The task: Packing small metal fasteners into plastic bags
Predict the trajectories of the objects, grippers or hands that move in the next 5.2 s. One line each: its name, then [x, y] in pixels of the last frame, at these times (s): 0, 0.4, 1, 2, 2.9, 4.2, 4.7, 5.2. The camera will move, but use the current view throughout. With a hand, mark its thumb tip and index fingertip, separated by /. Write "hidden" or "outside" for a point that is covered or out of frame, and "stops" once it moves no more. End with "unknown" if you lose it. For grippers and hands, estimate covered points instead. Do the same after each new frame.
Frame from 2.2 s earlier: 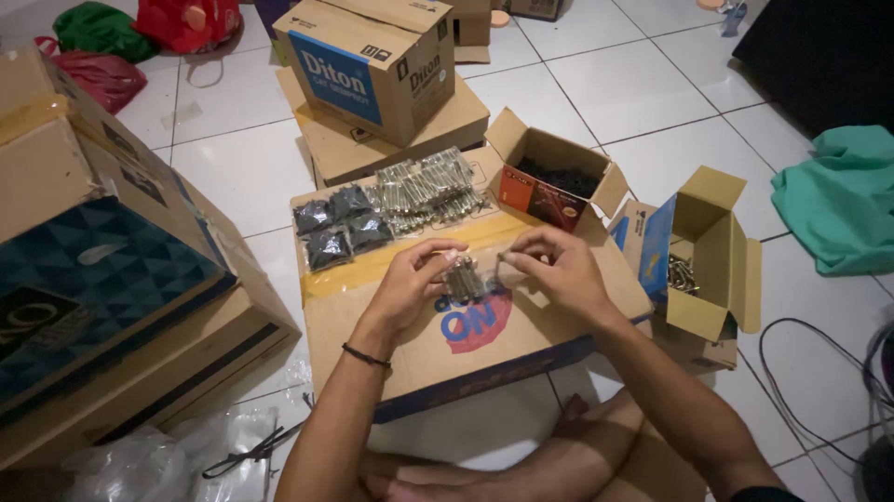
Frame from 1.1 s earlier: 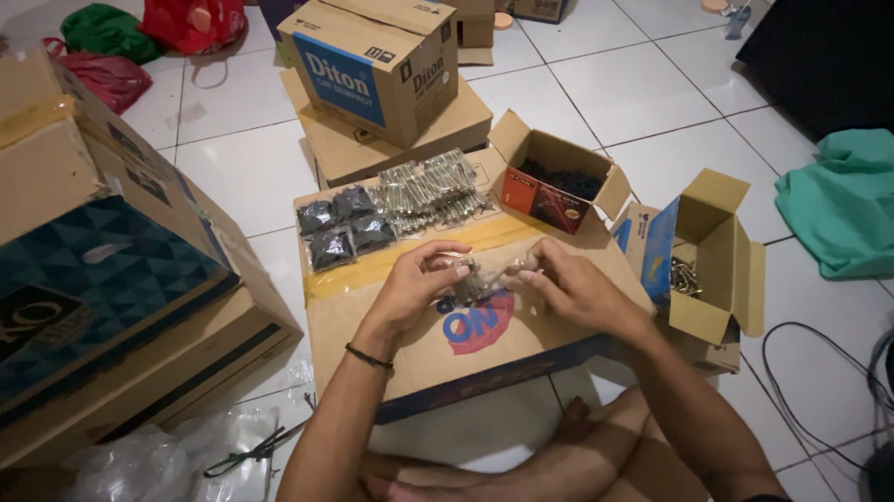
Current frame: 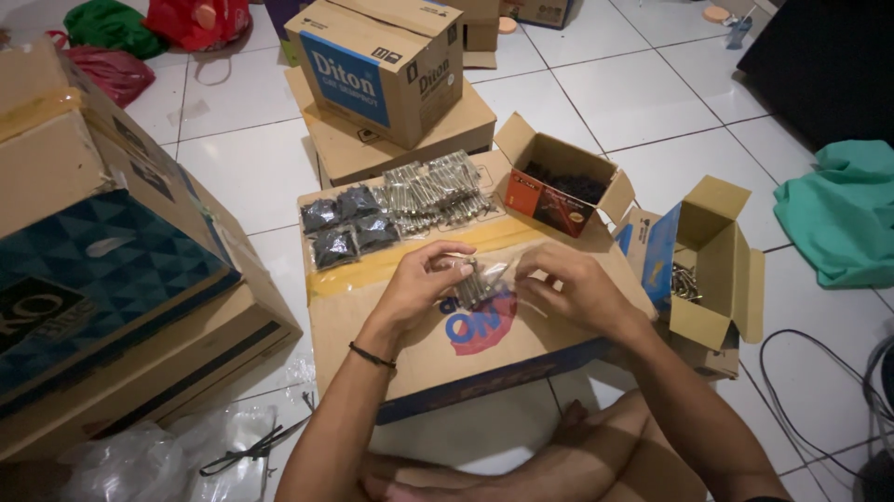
left hand: [470, 269]/[469, 246] [472, 270]/[470, 245] [475, 272]/[472, 246] [477, 271]/[472, 245] [481, 274]/[479, 259] [484, 304]/[476, 265] [463, 270]/[469, 263] [460, 268]/[468, 261]
right hand: [519, 286]/[514, 279] [509, 291]/[506, 273] [491, 298]/[486, 271] [499, 290]/[491, 274] [675, 278]/[687, 250] [651, 278]/[652, 266] [675, 271]/[670, 271] [693, 270]/[690, 254]

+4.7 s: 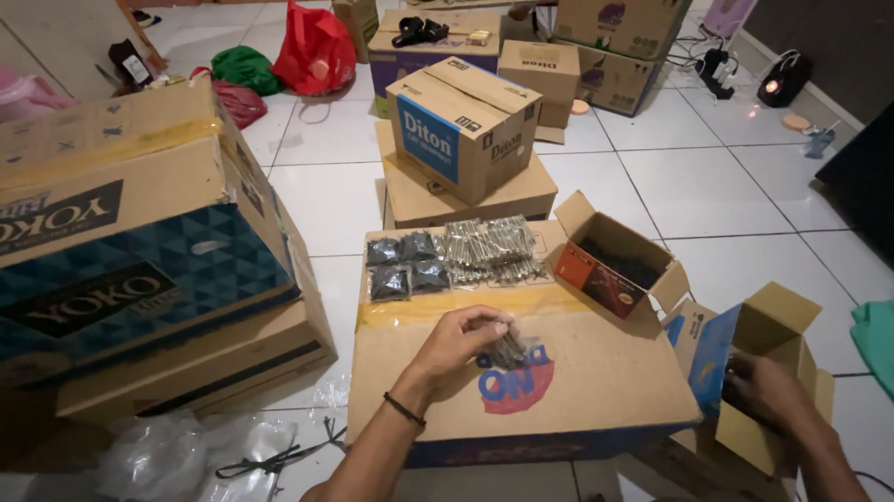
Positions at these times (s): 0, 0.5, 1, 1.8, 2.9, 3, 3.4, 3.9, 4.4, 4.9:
long metal screw: hidden hidden [737, 367] [551, 316] [516, 331] [514, 331] [516, 324] hidden hidden hidden
right hand: [725, 376]/[720, 374] [746, 378]/[744, 361] [744, 359]/[745, 349] [557, 311]/[569, 295] [528, 338]/[514, 319] [530, 335]/[517, 317] [536, 318]/[524, 312] [587, 344]/[575, 330] [718, 392]/[721, 353] [682, 369]/[689, 334]

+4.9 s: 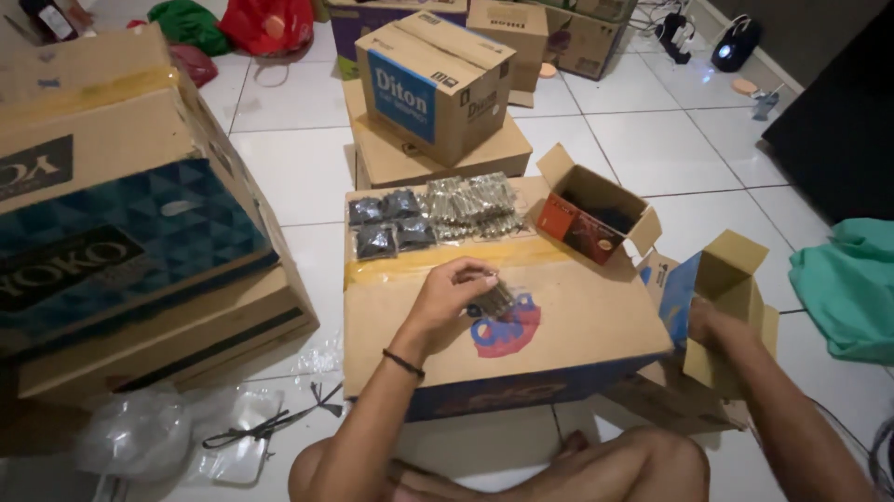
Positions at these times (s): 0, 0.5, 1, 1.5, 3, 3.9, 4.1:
long metal screw: hidden hidden hidden hidden hidden [697, 269] [608, 270]
right hand: [651, 310]/[656, 279] [667, 317]/[668, 288] [661, 322]/[661, 296] [672, 324]/[676, 304] [708, 307]/[712, 298] [697, 263]/[710, 256] [610, 261]/[632, 249]

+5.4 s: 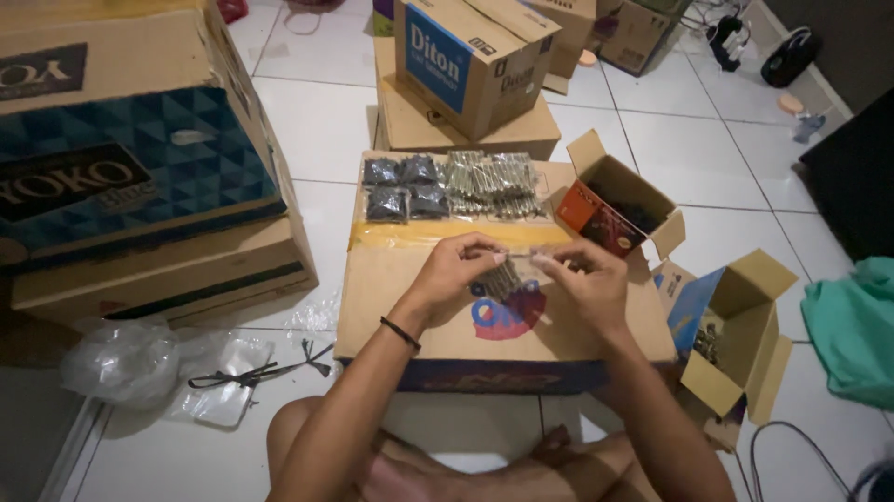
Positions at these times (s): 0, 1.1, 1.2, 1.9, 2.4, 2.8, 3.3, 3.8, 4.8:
clear plastic bag of screws: [503, 279] [506, 282] [504, 284] [485, 326] [488, 335] [486, 310] [488, 323] [486, 327] [496, 334]
left hand: [510, 259]/[508, 245] [510, 265]/[509, 249] [509, 266]/[510, 251] [497, 312]/[498, 295] [502, 324]/[504, 307] [502, 299]/[503, 278] [484, 309]/[487, 279] [488, 312]/[489, 288] [508, 333]/[510, 314]
right hand: [533, 265]/[548, 258] [530, 293]/[527, 283] [523, 303]/[525, 285] [537, 324]/[535, 316] [543, 355]/[540, 347] [537, 318]/[536, 306] [521, 323]/[527, 324] [521, 323]/[529, 324] [529, 321]/[530, 321]

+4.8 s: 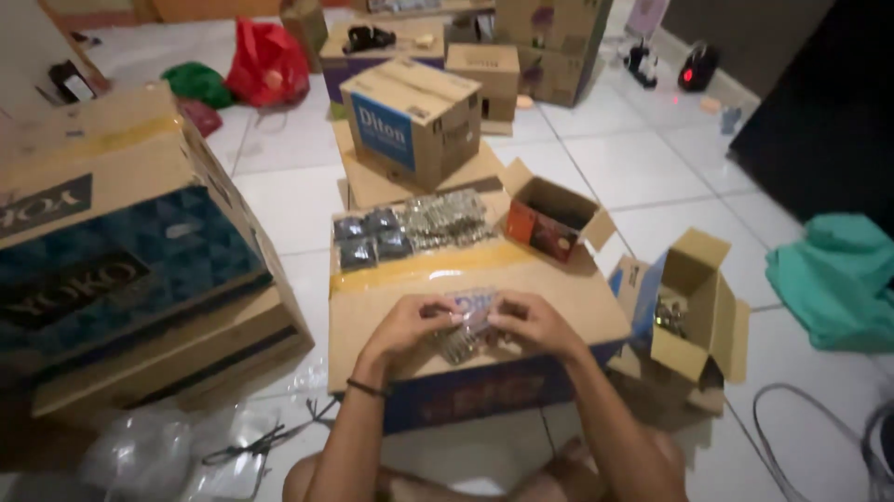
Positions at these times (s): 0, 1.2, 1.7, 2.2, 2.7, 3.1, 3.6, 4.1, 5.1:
clear plastic bag of screws: [462, 335] [442, 326] [444, 322] [450, 325] stops
long metal screw: hidden hidden hidden hidden [677, 298] [545, 293] [501, 270] [496, 256] [477, 280]
left hand: [470, 329]/[471, 314] [439, 310]/[437, 299] [436, 302]/[438, 297] [440, 305]/[443, 300] [442, 308]/[442, 303] [447, 310]/[445, 296] stops
right hand: [488, 318]/[491, 318] [635, 321]/[636, 298] [642, 303]/[645, 298] [680, 293]/[673, 297] [693, 292]/[693, 290] [548, 296]/[537, 277] [504, 285]/[498, 255] [500, 264]/[509, 232] [478, 275]/[482, 254]

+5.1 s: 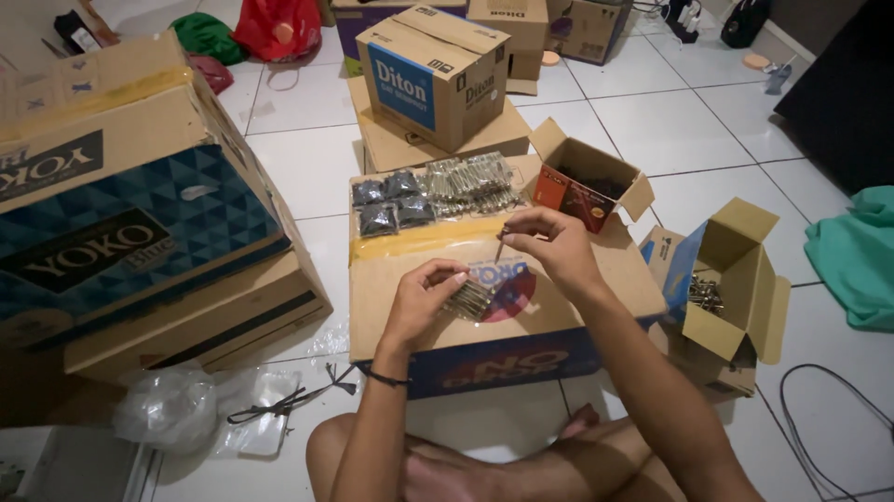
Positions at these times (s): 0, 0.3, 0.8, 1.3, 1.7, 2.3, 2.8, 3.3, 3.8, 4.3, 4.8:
long metal screw: [500, 245] [511, 225] [495, 261] [472, 275] hidden hidden hidden hidden hidden hidden hidden
right hand: [502, 240]/[507, 218] [517, 219]/[525, 198] [497, 248]/[494, 228] [485, 279]/[475, 264] [477, 286]/[471, 262] [467, 283]/[466, 261] [478, 265]/[473, 251] [477, 277]/[469, 268] [612, 215]/[607, 206] [671, 301]/[670, 282] [672, 275]/[680, 269]

